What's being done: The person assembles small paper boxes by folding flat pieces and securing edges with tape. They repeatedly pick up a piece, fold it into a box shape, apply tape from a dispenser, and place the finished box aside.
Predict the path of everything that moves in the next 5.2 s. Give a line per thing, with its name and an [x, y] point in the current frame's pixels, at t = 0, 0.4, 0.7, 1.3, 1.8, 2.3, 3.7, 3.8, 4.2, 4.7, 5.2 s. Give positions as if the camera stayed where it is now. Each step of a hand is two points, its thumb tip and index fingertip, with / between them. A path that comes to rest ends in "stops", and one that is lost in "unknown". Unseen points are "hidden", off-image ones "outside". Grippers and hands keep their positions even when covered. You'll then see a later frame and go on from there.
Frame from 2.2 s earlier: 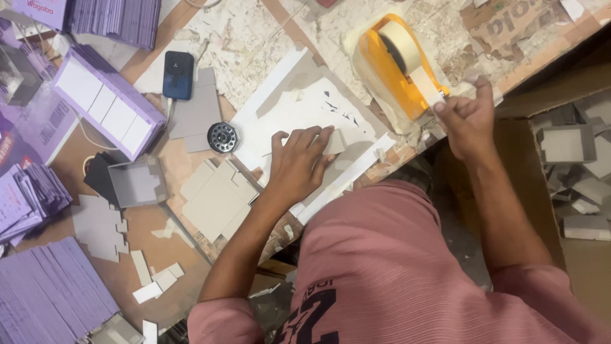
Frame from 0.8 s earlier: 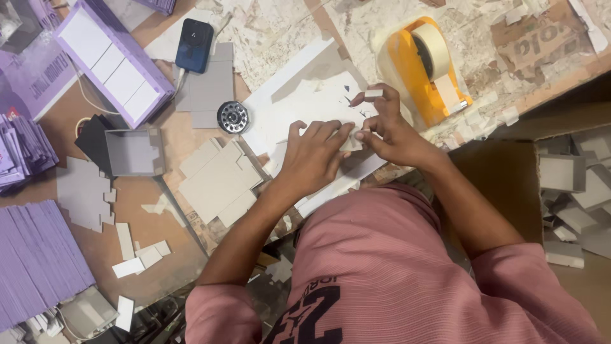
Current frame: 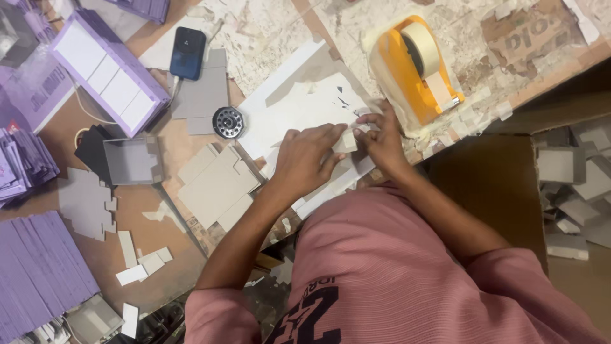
strip of masking tape: [364, 112] [346, 143] [359, 141] [364, 125] [362, 118] [359, 116] [353, 145] [353, 145] [348, 145] hidden hidden
left hand: [342, 156]/[345, 121] [337, 122]/[315, 94] [339, 127]/[330, 97] [339, 168]/[349, 134] [335, 162]/[347, 130] [337, 161]/[347, 132] [346, 161]/[341, 132] [346, 161]/[341, 132] [343, 161]/[342, 132] [341, 162]/[338, 133] [344, 163]/[337, 134]
right hand: [356, 131]/[373, 104] [333, 197]/[351, 136] [346, 167]/[359, 134] [347, 158]/[357, 124] [349, 152]/[357, 117] [348, 151]/[355, 112] [357, 145]/[355, 151] [355, 148]/[354, 153] [348, 148]/[351, 154] [337, 143]/[349, 155] [349, 142]/[360, 145]

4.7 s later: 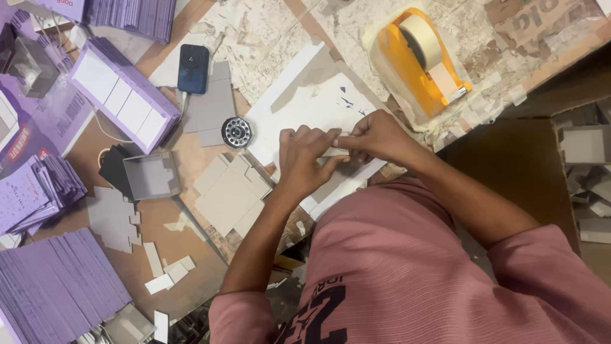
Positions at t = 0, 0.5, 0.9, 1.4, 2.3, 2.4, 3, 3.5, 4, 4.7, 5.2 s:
grey cardboard box: [329, 148] [330, 146] [326, 125] [330, 130] [335, 133] stops
strip of masking tape: hidden hidden hidden hidden hidden hidden hidden [448, 80] [464, 72] [488, 59] [493, 81]
left hand: [343, 160]/[338, 132] [346, 162]/[337, 133] [343, 174]/[347, 166] [334, 151]/[334, 123] [339, 149]/[346, 130] stops
right hand: [339, 142]/[352, 152] [354, 140]/[365, 142] [359, 138]/[361, 102] [358, 143]/[350, 116] [362, 142]/[349, 117] [360, 142]/[349, 115] [456, 69]/[457, 71] [455, 93]/[454, 97] [510, 92]/[515, 92] [452, 80]/[489, 41] [459, 101]/[498, 72]

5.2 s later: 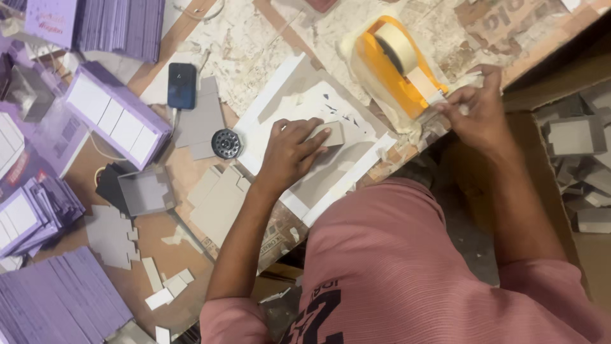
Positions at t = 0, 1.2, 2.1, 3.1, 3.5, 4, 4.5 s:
strip of masking tape: [470, 81] [356, 87] [347, 94] [358, 106] [350, 130] [357, 108] [357, 111]
left hand: [325, 150]/[328, 132] [326, 152]/[331, 131] [326, 151]/[327, 129] [330, 149]/[327, 124] [322, 118]/[288, 105] [335, 160]/[340, 129] [332, 160]/[342, 130]
right hand: [439, 103]/[473, 72] [345, 130]/[350, 84] [340, 129]/[340, 92] [345, 124]/[354, 102] [338, 173]/[345, 125] [346, 140]/[351, 103] [346, 139]/[352, 106]

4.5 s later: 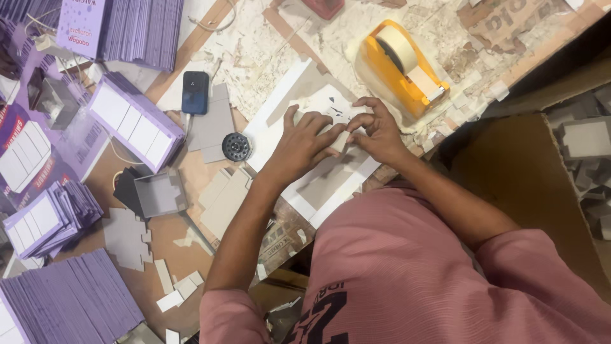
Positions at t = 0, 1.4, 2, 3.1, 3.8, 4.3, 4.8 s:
grey cardboard box: [329, 137] [332, 137] [332, 138] [333, 138] [335, 137] [426, 119] hidden
strip of masking tape: [360, 110] [354, 140] hidden hidden hidden hidden hidden
left hand: [336, 156]/[344, 126] [338, 157]/[343, 127] [340, 159]/[340, 120] [342, 158]/[341, 124] [341, 158]/[344, 126] [284, 155]/[272, 139] [235, 196]/[204, 193]
right hand: [350, 138]/[355, 105] [352, 145]/[359, 123] [340, 143]/[353, 129] [354, 149]/[355, 141] [355, 156]/[360, 139] [446, 161]/[443, 161] unknown

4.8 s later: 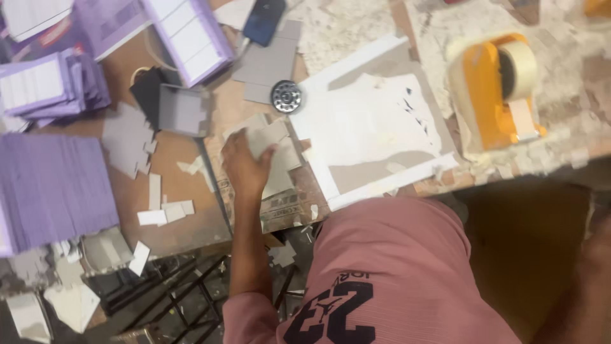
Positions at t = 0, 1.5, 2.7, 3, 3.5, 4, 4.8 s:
grey cardboard box blank: [262, 155] [291, 144] [383, 116] [380, 95] [400, 95] [406, 96] [412, 91]
left hand: [271, 148]/[242, 133] [268, 134]/[236, 109] [361, 121]/[370, 91] [341, 106]/[346, 88] [396, 121]/[403, 85] [395, 125]/[411, 96] [399, 124]/[414, 98]

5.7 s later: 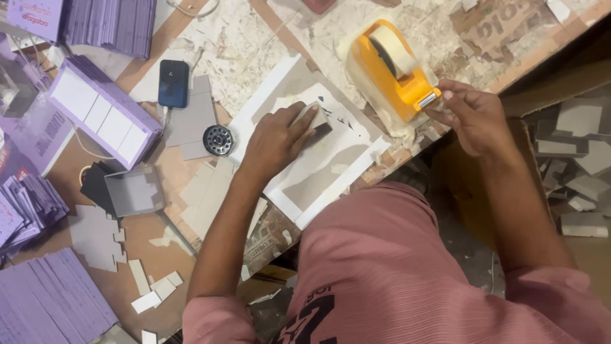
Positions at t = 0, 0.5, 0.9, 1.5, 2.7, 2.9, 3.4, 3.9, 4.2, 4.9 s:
right hand: [448, 91]/[441, 97] [391, 33]/[397, 21] [396, 39]/[396, 44] [420, 86]/[429, 75] [440, 122]/[464, 123] [463, 112]/[476, 117] [417, 96]/[421, 88] [438, 113]/[437, 110] [437, 116]/[437, 110] [379, 114]/[394, 62]

